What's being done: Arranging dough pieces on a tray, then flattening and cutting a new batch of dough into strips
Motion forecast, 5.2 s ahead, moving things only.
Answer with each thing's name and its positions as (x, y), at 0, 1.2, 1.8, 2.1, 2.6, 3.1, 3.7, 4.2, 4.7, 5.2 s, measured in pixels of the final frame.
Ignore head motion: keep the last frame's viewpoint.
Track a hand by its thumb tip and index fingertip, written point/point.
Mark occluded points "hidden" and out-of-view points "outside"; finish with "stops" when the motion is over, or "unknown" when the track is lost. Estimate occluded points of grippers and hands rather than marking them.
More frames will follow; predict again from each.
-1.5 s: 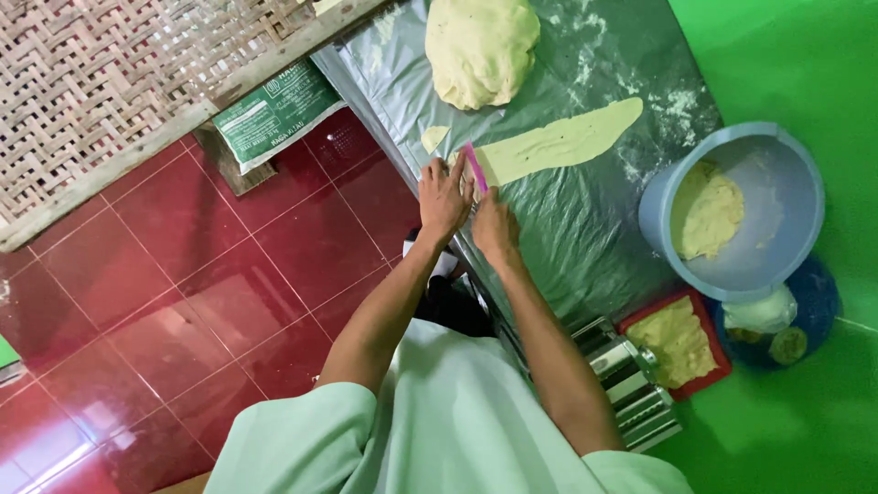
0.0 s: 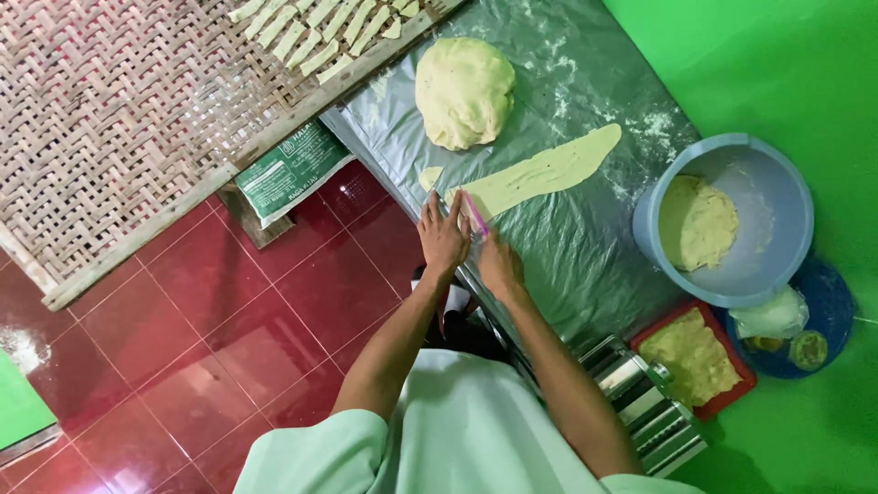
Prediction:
pink plastic knife: (476, 217) (489, 234) (478, 222) (485, 228) (499, 239) (472, 202) stops
left hand: (465, 219)/(458, 191) (461, 225)/(448, 195) (467, 226)/(439, 193) (468, 229)/(439, 193) (461, 217)/(442, 188) (461, 212)/(455, 184) stops
right hand: (484, 242)/(486, 241) (496, 263)/(498, 264) (484, 252)/(485, 251) (490, 254)/(495, 251) (502, 266)/(505, 271) (480, 226)/(484, 230) (478, 233)/(481, 233) (483, 239)/(489, 235) (489, 237)/(493, 238) (485, 232)/(487, 233)

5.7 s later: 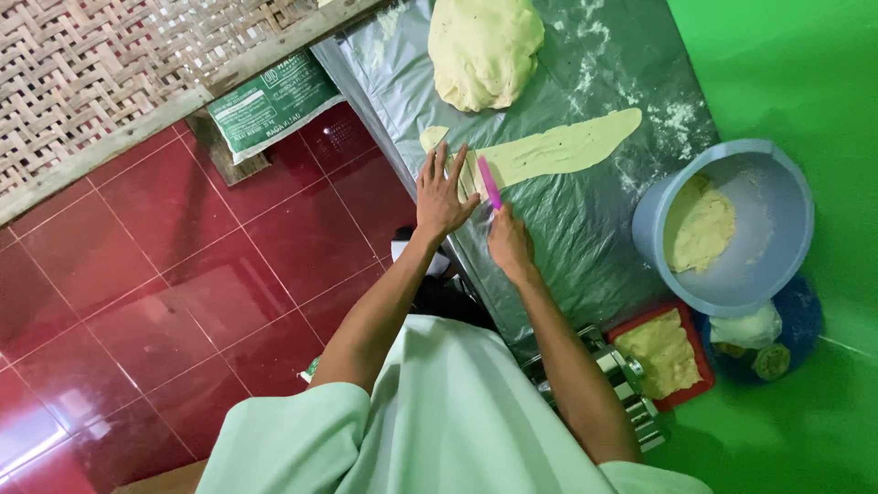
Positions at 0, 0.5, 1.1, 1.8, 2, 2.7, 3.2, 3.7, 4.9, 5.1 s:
pink plastic knife: (490, 185) (492, 203) (500, 217) (502, 182) (511, 179) (512, 175) (512, 174) (514, 185) (517, 200) (508, 185)
left hand: (478, 197)/(466, 145) (480, 193)/(462, 145) (480, 194)/(462, 145) (484, 188)/(470, 164) (475, 183)/(468, 165) (507, 182)/(500, 150) (495, 179)/(492, 147) (474, 203)/(469, 178) (464, 212)/(424, 182) (466, 211)/(423, 183)
right hand: (494, 214)/(497, 218) (498, 230)/(499, 234) (505, 246)/(507, 246) (506, 207)/(508, 219) (516, 207)/(516, 213) (515, 206)/(517, 208) (518, 200)/(521, 202) (519, 215)/(523, 216) (524, 225)/(526, 226) (514, 214)/(515, 218)

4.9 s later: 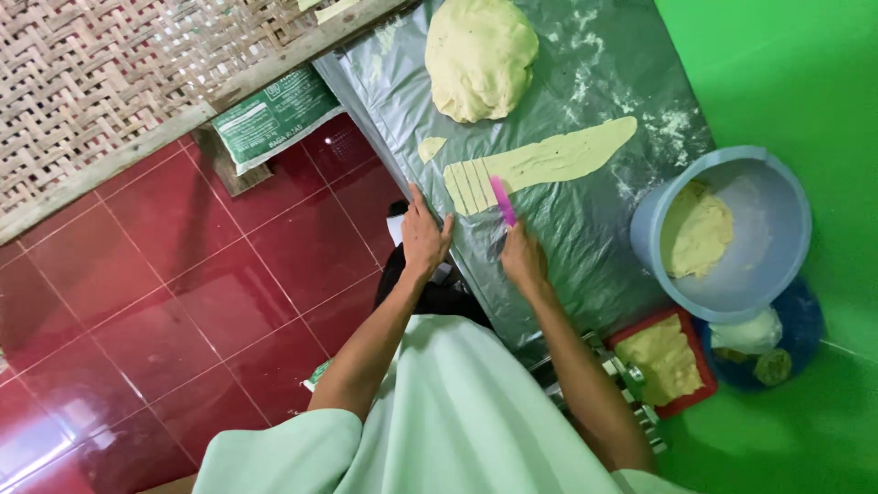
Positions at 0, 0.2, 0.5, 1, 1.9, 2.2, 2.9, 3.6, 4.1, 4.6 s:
pink plastic knife: (503, 203) (494, 188) (495, 187) (521, 209) (504, 177) (503, 177) (517, 195) (523, 186) (507, 161) (517, 200)
left hand: (451, 215)/(411, 184) (452, 214)/(411, 185) (454, 215)/(411, 186) (460, 215)/(455, 194) (499, 193)/(490, 158) (496, 184)/(486, 152) (492, 223)/(496, 192) (479, 232)/(477, 202) (477, 242)/(478, 215) (494, 236)/(500, 208)
right hand: (510, 228)/(512, 230) (499, 217)/(501, 221) (497, 215)/(499, 219) (520, 235)/(523, 244) (512, 204)/(513, 207) (507, 204)/(509, 209) (521, 222)/(523, 228) (527, 215)/(528, 219) (511, 187)/(515, 195) (523, 222)/(525, 231)

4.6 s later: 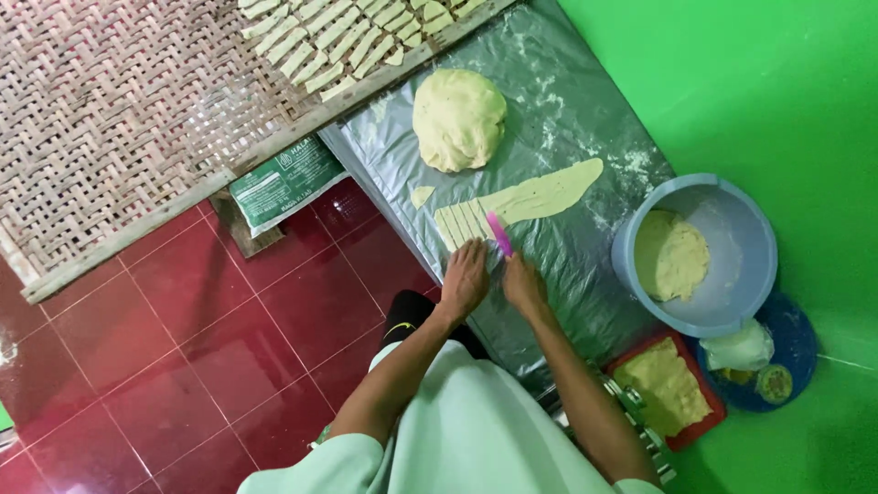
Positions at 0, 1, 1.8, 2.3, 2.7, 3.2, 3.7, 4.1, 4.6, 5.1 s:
pink plastic knife: (501, 237) (511, 228) (496, 211) (493, 210) (497, 213) (506, 236) (517, 264) (515, 219) (496, 208) (500, 206)
left hand: (484, 271)/(487, 246) (477, 257)/(482, 232) (484, 220)/(480, 195) (483, 216)/(480, 191) (464, 216)/(459, 193) (474, 265)/(472, 243) (470, 279)/(469, 257) (482, 269)/(484, 246) (491, 227)/(487, 201) (496, 229)/(487, 200)
right hand: (508, 256)/(511, 264) (516, 254)/(519, 262) (505, 236)/(506, 236) (501, 240)/(505, 234) (505, 248)/(509, 238) (511, 263)/(515, 262) (527, 293)/(530, 293) (518, 243)/(522, 251) (504, 231)/(508, 233) (510, 228)/(508, 230)

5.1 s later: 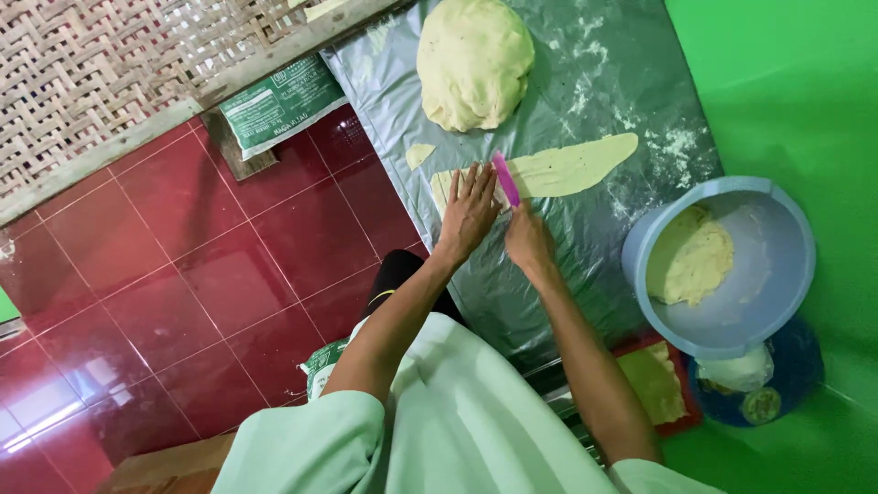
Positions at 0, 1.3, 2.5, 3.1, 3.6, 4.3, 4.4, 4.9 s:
pink plastic knife: (508, 182) (520, 193) (522, 215) (518, 200) (522, 207) (510, 191) stops
left hand: (501, 208)/(495, 172) (489, 242)/(494, 222) (494, 266)/(485, 243) (493, 271)/(487, 246) (489, 260)/(493, 233) (495, 266)/(495, 216) stops
right hand: (515, 211)/(513, 212) (525, 223)/(530, 227) (528, 243)/(532, 249) (520, 229)/(527, 235) (523, 241)/(527, 247) (513, 222)/(519, 224) stops

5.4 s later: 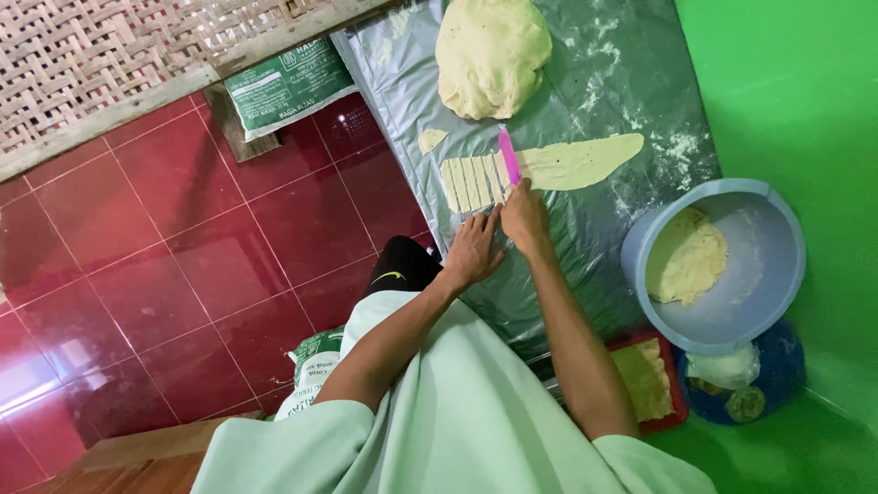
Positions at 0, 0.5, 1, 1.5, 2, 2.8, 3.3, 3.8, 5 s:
pink plastic knife: (510, 159) (522, 185) (538, 173) (538, 166) (537, 162) (537, 170) (537, 181) (536, 193) (535, 192)
left hand: (502, 256)/(499, 204) (501, 258)/(506, 206) (504, 258)/(496, 233) (517, 211)/(523, 194) (528, 191)/(529, 157) (493, 194)/(502, 173) (501, 254)/(509, 227) stops
right hand: (514, 188)/(518, 193) (525, 214)/(528, 219) (538, 201)/(540, 209) (537, 196)/(542, 200) (541, 186)/(542, 193) (540, 198)/(546, 200) (541, 209)/(542, 214) (540, 218)/(542, 227) (537, 222)/(542, 226)

